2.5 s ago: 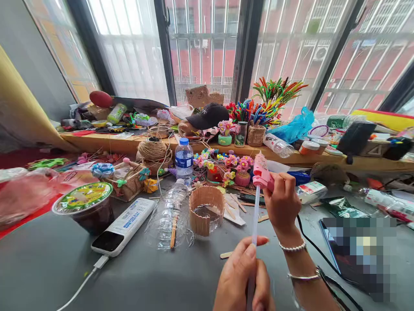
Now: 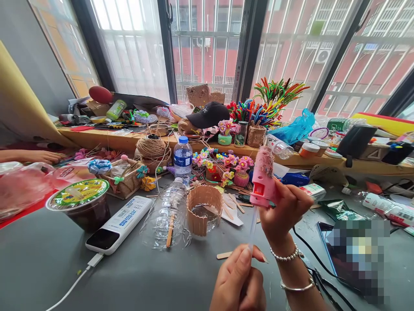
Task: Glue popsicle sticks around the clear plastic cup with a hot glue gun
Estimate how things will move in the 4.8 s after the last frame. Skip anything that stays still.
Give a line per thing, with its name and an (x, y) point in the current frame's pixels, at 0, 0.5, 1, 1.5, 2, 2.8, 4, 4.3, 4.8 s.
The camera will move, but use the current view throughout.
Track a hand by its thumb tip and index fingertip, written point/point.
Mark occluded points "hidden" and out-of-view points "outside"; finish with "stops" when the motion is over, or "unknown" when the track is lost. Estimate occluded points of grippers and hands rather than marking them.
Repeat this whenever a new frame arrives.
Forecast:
pink hot glue gun: (263, 179) (258, 178) (273, 173) (277, 173) (275, 174) (280, 216) (260, 234) stops
long translucent glue stick: (252, 235) (251, 232) (310, 200) (345, 187) (341, 184) (336, 210) (308, 200) stops
wooden popsicle stick: (226, 255) (226, 255) (226, 255) (235, 255) (237, 261) (233, 251) (232, 255) stops
left hand: (246, 248)/(265, 263) (244, 250)/(263, 265) (231, 243)/(236, 239) (223, 262)/(224, 255) (222, 262)/(220, 259) (223, 257)/(219, 253) stops
right hand: (267, 191)/(274, 178) (264, 191)/(269, 178) (267, 179)/(274, 178) (269, 180)/(274, 187) (272, 180)/(270, 184) (282, 228)/(286, 220) (270, 247)/(268, 234) stops

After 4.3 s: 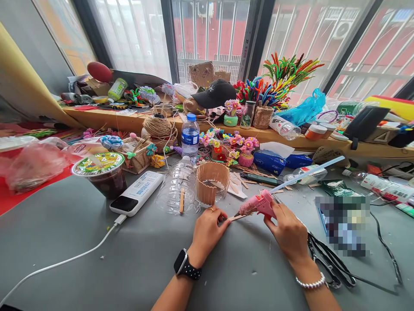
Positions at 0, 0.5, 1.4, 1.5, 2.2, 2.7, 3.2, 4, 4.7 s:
pink hot glue gun: (261, 203) (262, 203) (264, 203) (264, 202) (268, 201) (271, 200) (274, 201) stops
long translucent glue stick: (309, 173) (311, 172) (315, 171) (315, 170) (319, 170) (323, 170) (328, 170) (330, 171) (331, 171)
right hand: (271, 213)/(269, 203) (272, 213)/(269, 203) (275, 211)/(272, 202) (275, 211)/(272, 203) (280, 210)/(277, 201) (284, 210)/(280, 200) (287, 210)/(283, 200) (289, 210)/(285, 200) (291, 211)/(286, 200)

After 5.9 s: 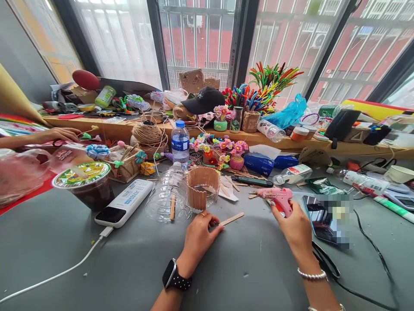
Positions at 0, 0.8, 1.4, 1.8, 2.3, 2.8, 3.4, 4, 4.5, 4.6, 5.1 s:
pink hot glue gun: (278, 198) (253, 205) (253, 205) (254, 205) (253, 205) (252, 206) (251, 206) (251, 205) stops
long translucent glue stick: (318, 194) (292, 171) (294, 171) (295, 172) (294, 171) (293, 171) (297, 171) stops
right hand: (273, 206)/(285, 201) (260, 213)/(261, 202) (265, 213)/(261, 204) (266, 213)/(262, 204) (265, 214)/(260, 203) (264, 214)/(260, 204) (265, 214)/(260, 204) (265, 214)/(262, 204) (269, 212)/(263, 204) stops

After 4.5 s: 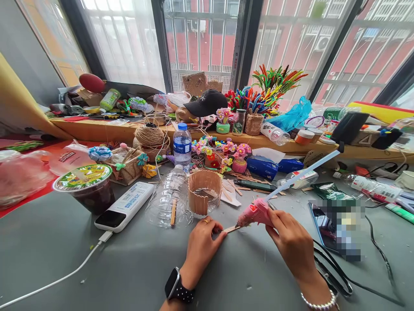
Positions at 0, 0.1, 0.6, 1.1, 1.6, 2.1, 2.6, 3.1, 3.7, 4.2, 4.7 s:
pink hot glue gun: (257, 212) (257, 212) (259, 213) (281, 205) (278, 204) (280, 203) (266, 194) (260, 197) stops
long translucent glue stick: (303, 175) (303, 175) (304, 173) (307, 203) (305, 203) (304, 204) (294, 192) (296, 196) (289, 195) stops
wooden popsicle stick: (233, 228) (233, 229) (235, 229) (237, 229) (238, 227) (228, 228) (211, 230) (219, 225) (223, 222) (225, 225) (249, 211)
left hand: (223, 233)/(221, 234) (223, 233)/(221, 233) (223, 232)/(222, 233) (222, 231)/(222, 232) (222, 228)/(219, 235) (207, 234)/(212, 231) (186, 241)/(194, 234) (192, 234)/(202, 226) (217, 226)/(221, 228) (220, 231)/(225, 229) (201, 206)/(202, 200)
right hand: (273, 220)/(268, 211) (273, 220)/(267, 211) (270, 220)/(268, 208) (273, 210)/(280, 217) (271, 210)/(278, 220) (272, 208)/(279, 213) (263, 199)/(270, 198) (259, 198)/(263, 194) (227, 223)/(223, 227) (230, 225)/(226, 230) (254, 206)/(256, 207)

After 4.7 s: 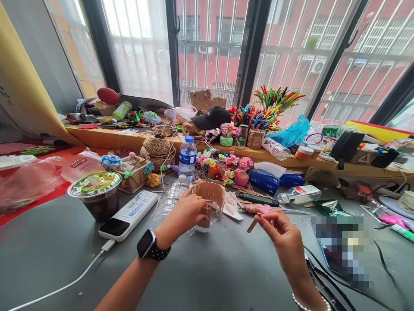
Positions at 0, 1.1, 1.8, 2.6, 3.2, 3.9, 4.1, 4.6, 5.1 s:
wooden popsicle stick: (254, 224) (239, 217) stops
clear plastic cup covered in popsicle sticks: (208, 205) (224, 218) stops
left hand: (205, 217)/(206, 211) (235, 202)/(220, 205) (238, 206)/(220, 204) (237, 209)/(225, 209) (238, 210)/(222, 209) stops
right hand: (259, 219)/(260, 220) (241, 197)/(242, 203) (235, 199)/(239, 205) (234, 199)/(237, 206) (233, 200)/(235, 206) (232, 201)/(233, 207) (232, 200)/(233, 206) (232, 200)/(234, 205) (228, 223)/(231, 218)

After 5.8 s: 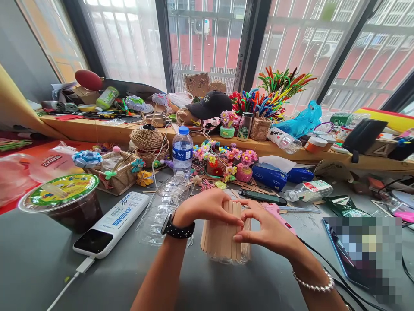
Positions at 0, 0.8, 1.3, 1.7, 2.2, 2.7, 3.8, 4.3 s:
wooden popsicle stick: (246, 233) (259, 222) (255, 209) (257, 211) stops
clear plastic cup covered in popsicle sticks: (226, 233) (242, 214) (241, 200) (243, 202) (241, 202) (240, 202) stops
left hand: (246, 227)/(225, 220) (237, 185)/(229, 173) (242, 213)/(226, 189) (244, 218)/(225, 190) (243, 219)/(225, 192) (245, 220)/(220, 194) (246, 224)/(216, 194) (247, 224)/(215, 194)
right hand: (235, 238)/(239, 232) (245, 211)/(252, 215) (244, 201)/(250, 205) (259, 195)/(259, 199) (257, 195)/(259, 194) (258, 193)/(257, 189) (263, 192)/(260, 190) (262, 193)/(258, 197)

